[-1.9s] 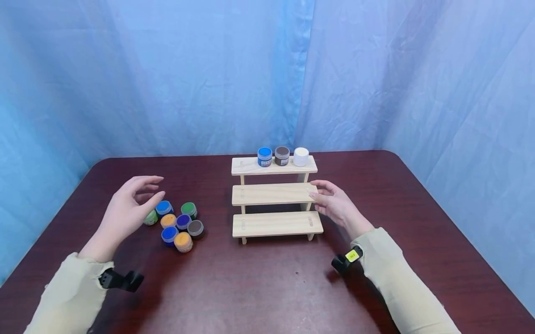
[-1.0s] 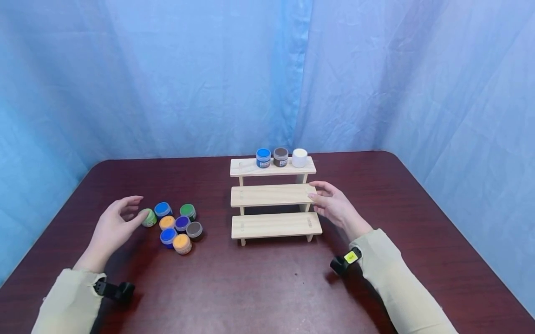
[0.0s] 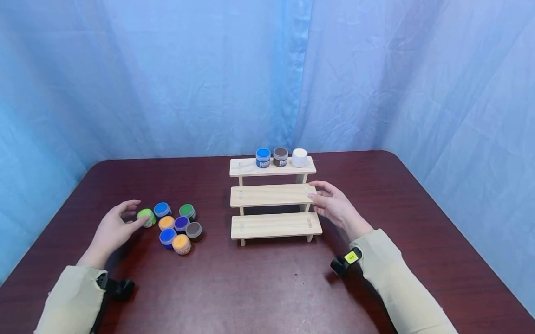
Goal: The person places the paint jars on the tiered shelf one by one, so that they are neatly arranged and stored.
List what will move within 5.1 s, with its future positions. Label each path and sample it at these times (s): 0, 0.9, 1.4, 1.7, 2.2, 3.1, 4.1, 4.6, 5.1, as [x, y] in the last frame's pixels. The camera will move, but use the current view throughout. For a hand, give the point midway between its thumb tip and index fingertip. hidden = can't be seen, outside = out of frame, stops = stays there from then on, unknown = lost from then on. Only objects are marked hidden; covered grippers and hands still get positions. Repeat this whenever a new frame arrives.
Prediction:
lime green paint jar: [146, 218] [146, 218] [147, 218] [147, 217] [146, 218] [140, 211] [158, 194] [183, 177] [209, 167]
left hand: [152, 208] [156, 210] [156, 214] [156, 214] [155, 214] [148, 206] [164, 189] [191, 173] [216, 162]

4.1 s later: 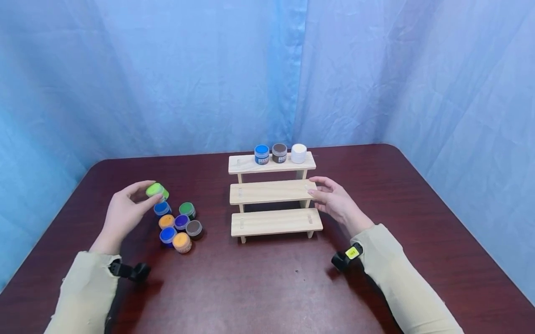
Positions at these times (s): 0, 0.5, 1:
lime green paint jar: [157, 193] [181, 176] [207, 165]
left hand: [164, 188] [189, 171] [214, 160]

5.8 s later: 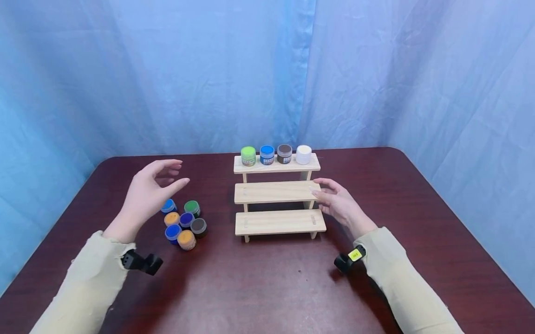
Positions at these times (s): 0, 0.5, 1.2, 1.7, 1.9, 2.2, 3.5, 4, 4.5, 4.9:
left hand: [191, 171] [175, 190] [170, 218] [176, 226] [177, 228] [177, 230] [181, 232] [180, 235] [177, 235] [173, 231]

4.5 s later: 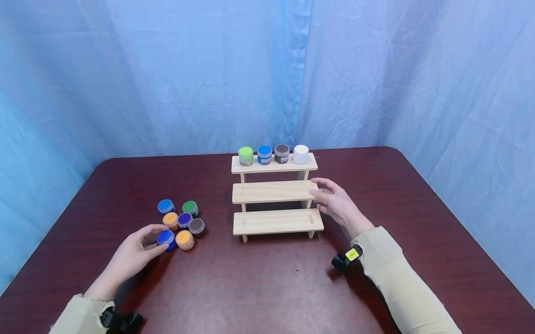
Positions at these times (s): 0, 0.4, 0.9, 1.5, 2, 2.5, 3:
royal blue paint jar: [166, 239] [164, 236] [164, 232] [167, 228] [177, 219] [195, 208] [230, 194]
left hand: [175, 235] [172, 231] [173, 225] [175, 222] [184, 216] [202, 205] [236, 190]

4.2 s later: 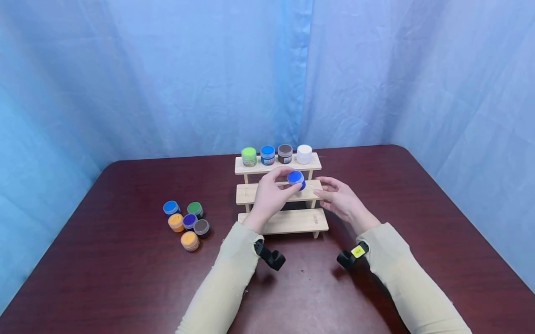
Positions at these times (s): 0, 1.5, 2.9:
royal blue paint jar: [297, 181] [308, 184] [307, 184]
left hand: [302, 176] [314, 180] [300, 178]

